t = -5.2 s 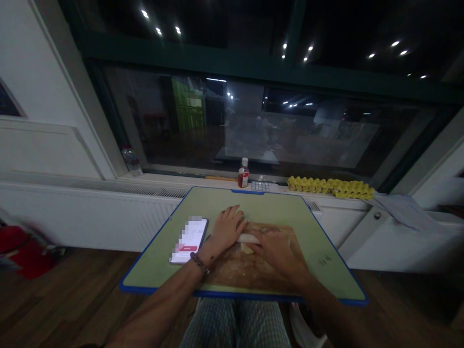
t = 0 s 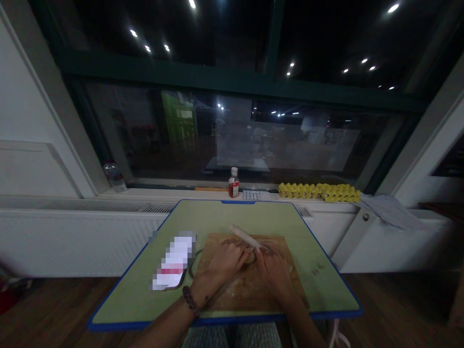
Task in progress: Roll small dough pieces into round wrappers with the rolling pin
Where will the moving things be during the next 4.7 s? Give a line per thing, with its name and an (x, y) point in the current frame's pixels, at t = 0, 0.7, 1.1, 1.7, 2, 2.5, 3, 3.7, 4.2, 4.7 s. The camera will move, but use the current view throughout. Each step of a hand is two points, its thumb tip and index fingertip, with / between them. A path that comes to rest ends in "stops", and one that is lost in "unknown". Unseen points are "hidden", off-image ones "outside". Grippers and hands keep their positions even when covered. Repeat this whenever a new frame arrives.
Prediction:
left hand: (251, 251)/(249, 252) (248, 246)/(253, 250) (249, 246)/(253, 251) (243, 246)/(245, 244) (250, 257)/(250, 252) (250, 254)/(251, 259) (243, 243)/(241, 249) (250, 258)/(246, 265) (241, 261)/(245, 255) (246, 258)/(245, 261)
right hand: (258, 250)/(254, 252) (258, 254)/(254, 251) (258, 253)/(255, 254) (253, 258)/(251, 254) stops

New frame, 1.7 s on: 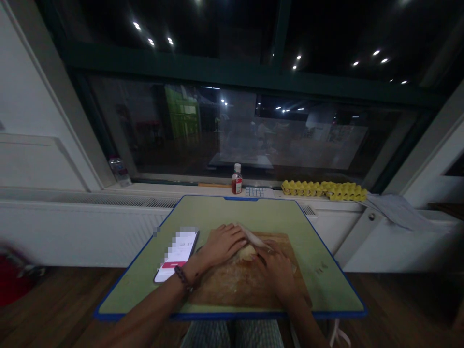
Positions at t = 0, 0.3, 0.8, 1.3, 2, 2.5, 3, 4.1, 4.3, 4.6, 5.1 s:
wooden rolling pin: (254, 240) (256, 240) (256, 239) (255, 240) (252, 241) (255, 243) (256, 242) (248, 246) (249, 246) (252, 240) (248, 258)
small dough piece: (246, 252) (248, 254) (247, 255) (245, 252) (246, 258) (247, 255) (246, 255) (245, 266) (246, 263) (247, 262) (245, 267)
left hand: (245, 242)/(247, 241) (252, 254)/(252, 249) (252, 251)/(253, 256) (245, 240)/(243, 245) (252, 255)/(248, 262) (243, 257)/(247, 252) (248, 255)/(247, 257) (249, 281)/(237, 266) (251, 279)/(236, 270) (251, 276)/(237, 270) (236, 241)/(233, 238)
right hand: (255, 255)/(252, 250) (255, 256)/(253, 252) (255, 257)/(252, 253) (255, 257)/(251, 250) (255, 258)/(251, 255) (254, 256)/(250, 254) (253, 256)/(249, 253) (259, 270)/(255, 246) (269, 261)/(261, 249) (269, 255)/(262, 244) (259, 261)/(252, 246)

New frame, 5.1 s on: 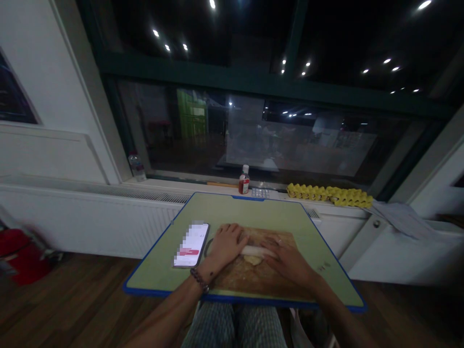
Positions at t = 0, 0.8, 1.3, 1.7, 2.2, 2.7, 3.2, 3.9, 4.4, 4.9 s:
wooden rolling pin: (256, 251) (255, 257) (255, 255) (254, 255) (258, 248) (258, 243) (256, 245) (255, 239) (255, 246) (255, 242)
small dough piece: (253, 259) (253, 263) (254, 251) (255, 246) (256, 250) (254, 250) (254, 253) (253, 247) (254, 253) (253, 249)
left hand: (246, 235)/(242, 232) (246, 242)/(245, 228) (248, 243)/(248, 234) (251, 258)/(249, 239) (248, 251)/(245, 241) (249, 233)/(245, 226) (243, 233)/(248, 223) (247, 226)/(244, 215) (244, 232)/(248, 222) (243, 230)/(246, 223)
right hand: (266, 254)/(260, 241) (259, 248)/(253, 239) (259, 245)/(255, 238) (269, 251)/(264, 238) (270, 253)/(265, 239) (268, 235)/(263, 229) (267, 238)/(260, 232) (266, 233)/(260, 226) stops

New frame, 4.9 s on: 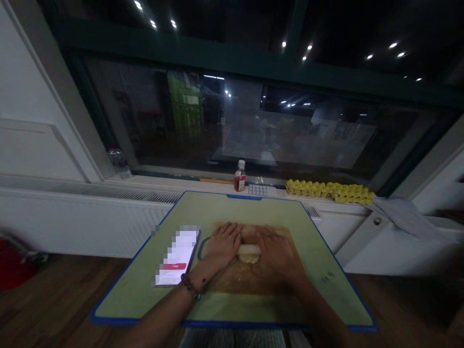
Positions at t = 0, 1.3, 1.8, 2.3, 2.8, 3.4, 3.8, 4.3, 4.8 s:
wooden rolling pin: (251, 249) (254, 247) (255, 262) (257, 267) (255, 266) (253, 275) (248, 274) (280, 240) (279, 240)
small dough piece: (249, 257) (249, 255) (252, 270) (255, 269) (255, 269) (252, 273) stops
left hand: (238, 236)/(241, 227) (245, 231)/(244, 229) (251, 241)/(244, 239) (248, 269)/(246, 249) (247, 274)/(247, 259) (244, 288)/(245, 262) (233, 282)/(237, 267) (252, 265)/(251, 244) (250, 288)/(259, 259)
right hand: (263, 243)/(256, 233) (262, 252)/(261, 240) (268, 261)/(265, 256) (273, 261)/(267, 250) (281, 261)/(276, 249) (280, 269)/(278, 261) (265, 283)/(265, 264) (290, 265)/(290, 250) (292, 265)/(291, 252)

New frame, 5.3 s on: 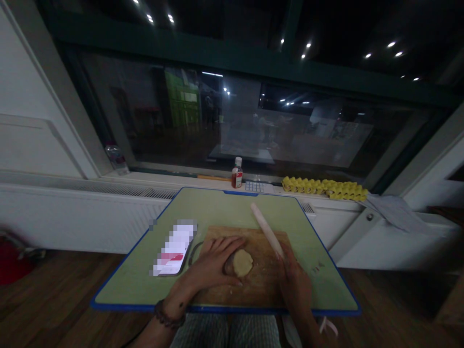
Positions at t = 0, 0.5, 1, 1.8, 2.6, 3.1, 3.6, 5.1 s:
wooden rolling pin: (269, 234) (269, 235) (263, 239) (249, 259) (244, 260) (243, 261) (243, 270) (245, 264)
left hand: (243, 288)/(247, 243) (247, 280)/(250, 249) (245, 286)/(241, 245) (236, 238)/(234, 227) (236, 239)/(238, 226) (235, 241)/(239, 227) (230, 254)/(239, 235) (231, 250)/(241, 233)
right hand: (281, 258)/(280, 246) (281, 258)/(280, 245) (278, 260)/(274, 248) (262, 250)/(253, 242) (252, 244)/(244, 237) (249, 244)/(243, 238) (248, 253)/(242, 237) (249, 247)/(243, 234)

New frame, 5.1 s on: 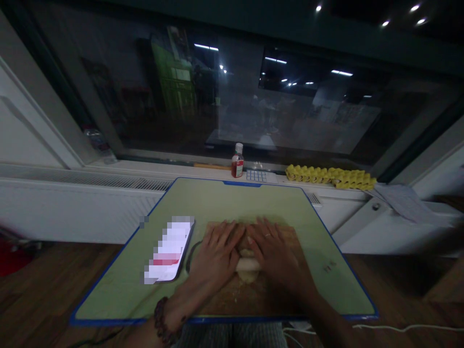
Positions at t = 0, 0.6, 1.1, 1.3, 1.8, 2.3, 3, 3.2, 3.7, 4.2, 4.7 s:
wooden rolling pin: (249, 265) (248, 277) (249, 260) (247, 271) (249, 285) (247, 264) (243, 249) (250, 249) (258, 224) stops
left hand: (233, 249)/(244, 230) (233, 266)/(242, 243) (235, 243)/(239, 227) (233, 253)/(238, 234) (233, 273)/(240, 248) (236, 247)/(237, 229) (235, 221)/(236, 219) (237, 228)/(240, 223) (243, 258)/(241, 242) (244, 266)/(246, 249) (241, 261)/(242, 252)
right hand: (253, 245)/(247, 230) (257, 260)/(251, 239) (258, 244)/(253, 231) (257, 252)/(254, 235) (258, 272)/(255, 248) (257, 245)/(254, 229) (250, 250)/(248, 240) (251, 253)/(252, 242) (269, 234)/(268, 229) stops

